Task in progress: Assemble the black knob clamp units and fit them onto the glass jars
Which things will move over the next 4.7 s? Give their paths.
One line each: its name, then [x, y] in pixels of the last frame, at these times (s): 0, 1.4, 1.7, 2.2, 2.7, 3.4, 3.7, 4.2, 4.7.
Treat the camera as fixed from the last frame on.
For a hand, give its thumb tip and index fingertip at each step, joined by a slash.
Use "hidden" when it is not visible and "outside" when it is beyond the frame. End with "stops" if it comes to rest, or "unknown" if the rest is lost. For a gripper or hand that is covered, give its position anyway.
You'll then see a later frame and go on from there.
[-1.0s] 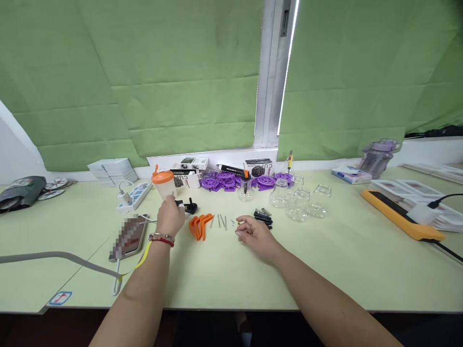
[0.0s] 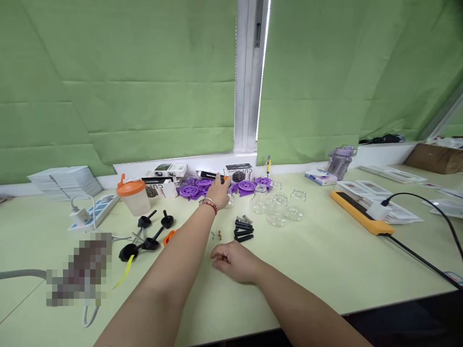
clear glass jar: [227, 200] [191, 287] [181, 285] [180, 285] [178, 282] [178, 267] [178, 263] [178, 259] [212, 238]
black knob head with orange lever: [224, 180] [198, 244] [190, 243] [190, 244] [188, 244] [174, 231] [172, 230] [170, 228] [181, 235]
black plastic tube: hidden [194, 275] [185, 270] [185, 271] [183, 269] [180, 255] [179, 253] [179, 248] [210, 233]
small brass nozzle tip: hidden [232, 234] [227, 232] [227, 234] [226, 234] [219, 236] [219, 236] [218, 237] hidden
left hand: [225, 197]/[231, 178] [206, 237]/[191, 242] [198, 233]/[185, 239] [199, 235]/[187, 240] [197, 234]/[185, 238] [180, 223]/[172, 230] [178, 223]/[172, 223] [176, 220]/[178, 215] [191, 226]/[188, 222]
right hand: [216, 264]/[209, 262] [229, 226]/[235, 239] [226, 228]/[229, 235] [224, 232]/[228, 232] [225, 234]/[227, 232] [223, 245]/[220, 253] [224, 241]/[221, 243] [232, 235]/[231, 239] [228, 227]/[220, 235]

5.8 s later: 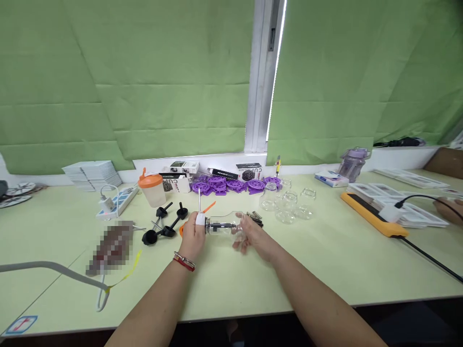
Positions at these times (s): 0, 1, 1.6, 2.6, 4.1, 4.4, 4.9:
clear glass jar: [229, 228] [225, 236] [230, 231] [296, 215] [291, 216] stops
black knob head with orange lever: [203, 225] [201, 227] [203, 226] [199, 223] [215, 234] stops
black plastic tube: [226, 226] [221, 234] [225, 229] [221, 224] [230, 237] [229, 237] [226, 236]
left hand: [201, 213]/[204, 220] [204, 213]/[201, 227] [201, 212]/[204, 222] [199, 211]/[202, 219] [220, 237]/[217, 227] [221, 239]/[220, 239] [219, 238]/[219, 241]
right hand: [241, 220]/[238, 208] [228, 253]/[218, 259] [229, 242]/[230, 214] [290, 221]/[305, 211] [232, 234]/[233, 228] [232, 235]/[230, 229] [228, 234]/[226, 234]

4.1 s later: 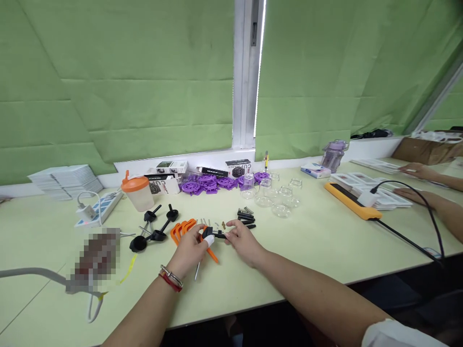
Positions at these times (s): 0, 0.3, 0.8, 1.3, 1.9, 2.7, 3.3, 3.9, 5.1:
black knob head with orange lever: [208, 234] [207, 236] [206, 236] [206, 236] [205, 236] [203, 235] [193, 234] [193, 238] [188, 240]
black plastic tube: [223, 235] [222, 236] [219, 235] [220, 235] [219, 234] [219, 234] [229, 236] [241, 234] [239, 235]
left hand: [213, 236]/[209, 227] [215, 238]/[214, 238] [212, 238]/[212, 241] [211, 240]/[211, 241] [210, 239]/[210, 242] [209, 237]/[209, 234] [200, 231]/[194, 232] [198, 237]/[186, 233] [213, 230]/[219, 233]
right hand: [225, 233]/[225, 226] [225, 233]/[223, 228] [222, 233]/[219, 233] [222, 231]/[219, 232] [222, 231]/[218, 231] [223, 231]/[219, 231] [231, 234]/[231, 237] [244, 228]/[247, 234] [243, 229]/[246, 235]

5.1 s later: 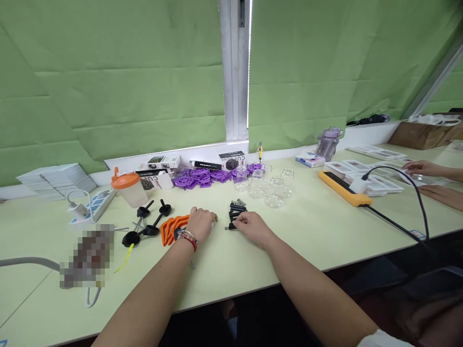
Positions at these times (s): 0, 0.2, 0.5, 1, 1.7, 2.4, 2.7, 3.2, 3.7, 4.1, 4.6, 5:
left hand: [205, 223]/[212, 226] [215, 226]/[223, 227] [219, 228]/[221, 234] [216, 229]/[220, 233] [218, 227]/[227, 221] [232, 236]/[238, 226] [232, 236]/[238, 225] [231, 235]/[238, 224] [237, 219]/[241, 206] [242, 218]/[243, 206] [246, 215]/[245, 205] [246, 216]/[244, 203]
right hand: [234, 221]/[238, 227] [234, 221]/[237, 226] [236, 223]/[239, 227] [236, 223]/[240, 224] [232, 212]/[227, 213] [237, 198]/[235, 200] [239, 197]/[238, 199] [240, 196]/[239, 200] [240, 195]/[239, 198] [240, 197]/[238, 199] [240, 196]/[238, 198] [240, 194]/[236, 187]

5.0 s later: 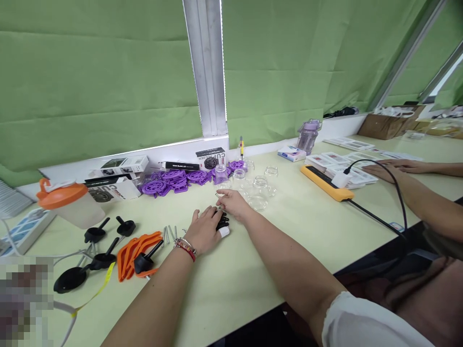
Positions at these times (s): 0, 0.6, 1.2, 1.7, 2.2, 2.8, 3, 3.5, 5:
left hand: [227, 228]/[225, 211] [226, 238]/[221, 217] [222, 238]/[219, 216] [193, 204]/[198, 195] [196, 201]/[204, 199] [206, 202]/[214, 201] [209, 203]/[217, 203] [213, 204]/[220, 203] [208, 209]/[218, 204]
right hand: [219, 201]/[216, 191] [216, 203]/[212, 196] [219, 198]/[217, 190] [229, 200]/[225, 192] [230, 202]/[226, 196] [230, 203]/[227, 196] [230, 203]/[227, 197] [230, 205]/[227, 199] [227, 207]/[227, 201]

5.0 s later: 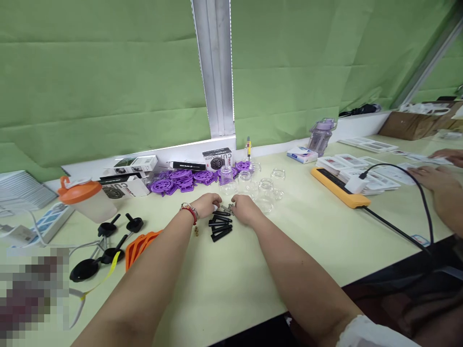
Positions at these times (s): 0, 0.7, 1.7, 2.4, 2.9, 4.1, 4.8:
black knob head with orange lever: hidden hidden [155, 264] [166, 260] [171, 259] [167, 262] [161, 270]
left hand: [213, 209]/[222, 205] [208, 208]/[218, 200] [155, 268]/[154, 257] [146, 271]/[155, 258] [135, 272]/[141, 268] [170, 275]/[171, 262] [153, 296]/[159, 247]
right hand: [231, 208]/[231, 202] [232, 204]/[231, 199] [167, 308]/[173, 306] [189, 297]/[189, 307] [197, 297]/[199, 308] [195, 301]/[197, 311] [195, 302]/[194, 311]

